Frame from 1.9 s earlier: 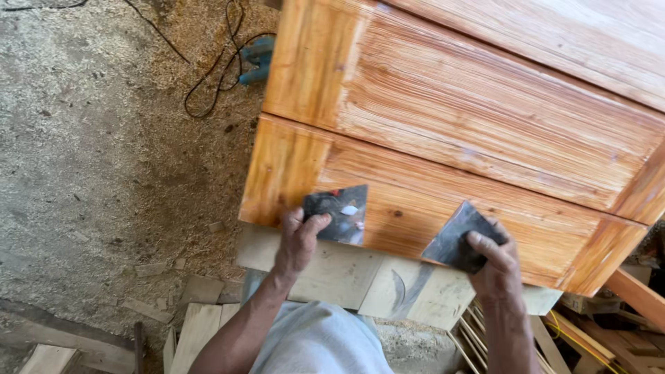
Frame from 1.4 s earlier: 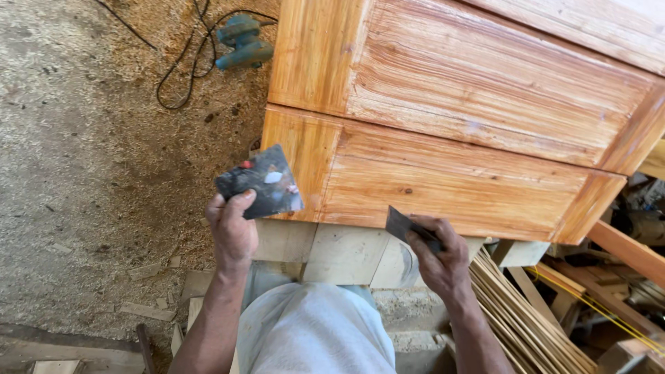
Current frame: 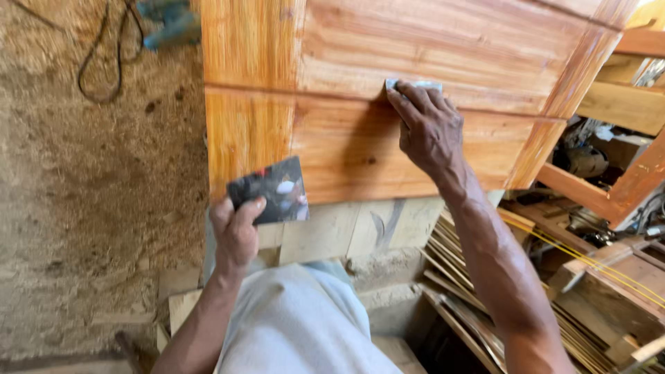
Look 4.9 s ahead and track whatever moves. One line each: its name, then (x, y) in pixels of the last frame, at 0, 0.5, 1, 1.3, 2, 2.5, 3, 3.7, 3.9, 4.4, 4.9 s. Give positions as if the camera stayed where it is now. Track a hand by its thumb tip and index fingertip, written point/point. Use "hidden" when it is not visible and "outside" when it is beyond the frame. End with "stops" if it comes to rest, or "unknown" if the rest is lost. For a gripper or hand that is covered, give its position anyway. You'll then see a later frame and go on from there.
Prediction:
dark metal scraper with white and red putty blobs: (270, 193) (243, 224) (221, 193) (286, 156) (313, 173) (321, 190) (316, 209) (350, 244) (351, 241) (337, 236) (334, 241)
plain dark metal scraper: (412, 88) (413, 86) (337, 165) (369, 197) (376, 191) (383, 218) (415, 299) (463, 321) (437, 317) (405, 325) (400, 322)
left hand: (258, 204)/(266, 197) (228, 235)/(234, 227) (204, 210)/(209, 185) (270, 171)/(278, 160) (300, 193)/(307, 189) (310, 209)/(312, 190) (303, 221)/(293, 201) (348, 254)/(343, 229) (344, 250)/(346, 231) (331, 243)/(334, 225) (328, 249)/(336, 229)
right hand: (405, 114)/(391, 94) (409, 82)/(405, 78) (336, 164)/(324, 147) (369, 217)/(357, 206) (371, 219)/(353, 208) (373, 249)/(360, 237) (419, 302)/(419, 293) (468, 322)/(470, 306) (444, 318)/(444, 307) (414, 327)/(413, 314) (408, 322)/(406, 314)

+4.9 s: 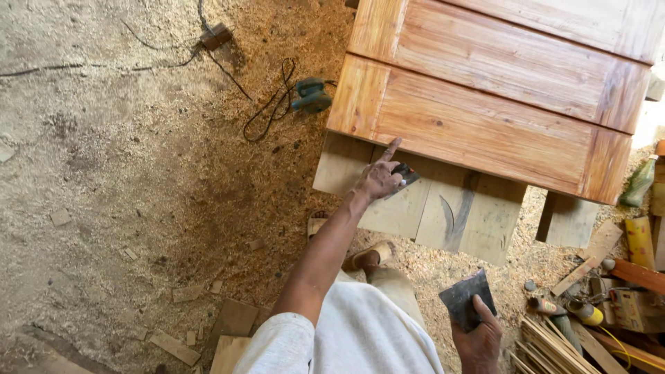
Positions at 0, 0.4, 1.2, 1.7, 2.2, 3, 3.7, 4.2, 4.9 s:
dark metal scraper with white and red putty blobs: (403, 177) (401, 184) (285, 70) (299, 9) outside outside outside outside outside
plain dark metal scraper: (468, 300) (484, 266) outside (383, 39) (372, 89) (394, 74) (403, 10) outside outside
left hand: (398, 178)/(406, 170) (399, 177)/(399, 145) (275, 60)/(291, 63) (288, 1)/(307, 11) outside outside outside outside outside
right hand: (477, 298)/(475, 292) (499, 261)/(495, 247) (402, 9)/outside (395, 37)/(392, 34) (381, 90)/(381, 85) (403, 74)/(407, 74) (411, 9)/(418, 16) outside outside

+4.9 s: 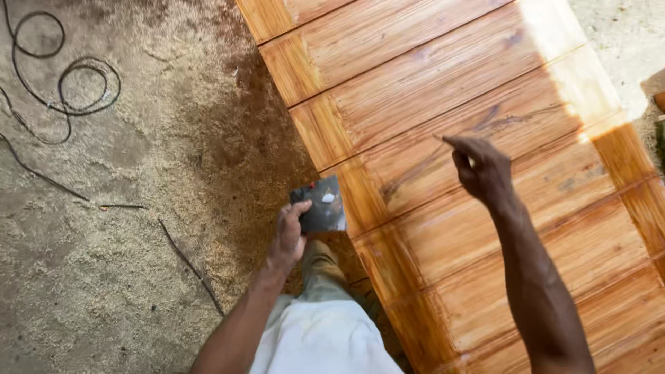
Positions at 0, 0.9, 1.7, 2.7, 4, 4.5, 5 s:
dark metal scraper with white and red putty blobs: (320, 206) (300, 54) (297, 62) (329, 86) (371, 91) stops
plain dark metal scraper: (457, 149) (386, 14) (376, 38) (414, 117) outside outside hidden
left hand: (306, 204)/(314, 202) (291, 57)/(298, 60) (286, 64)/(284, 64) (320, 82)/(322, 79) (362, 87)/(366, 93) stops
right hand: (454, 149)/(446, 138) (387, 23)/(379, 25) (389, 36)/(375, 40) (422, 116)/(422, 114) outside outside unknown

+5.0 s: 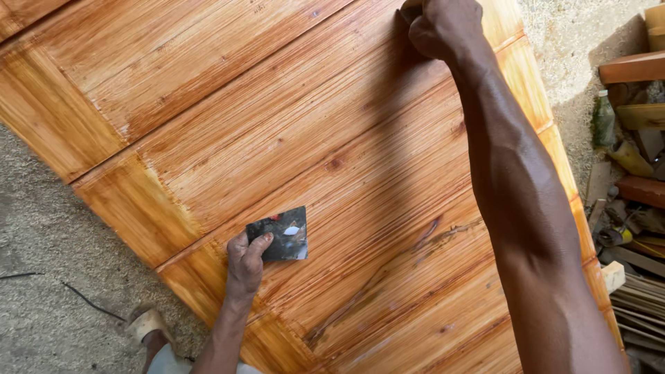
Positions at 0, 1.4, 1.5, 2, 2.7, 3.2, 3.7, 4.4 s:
dark metal scraper with white and red putty blobs: (279, 236) (134, 203) (123, 184) outside outside hidden hidden hidden
plain dark metal scraper: hidden (275, 276) (260, 266) (137, 202) outside outside outside outside
left hand: (265, 234)/(276, 232) (110, 194)/(132, 181) (97, 181)/(122, 168) outside outside unknown

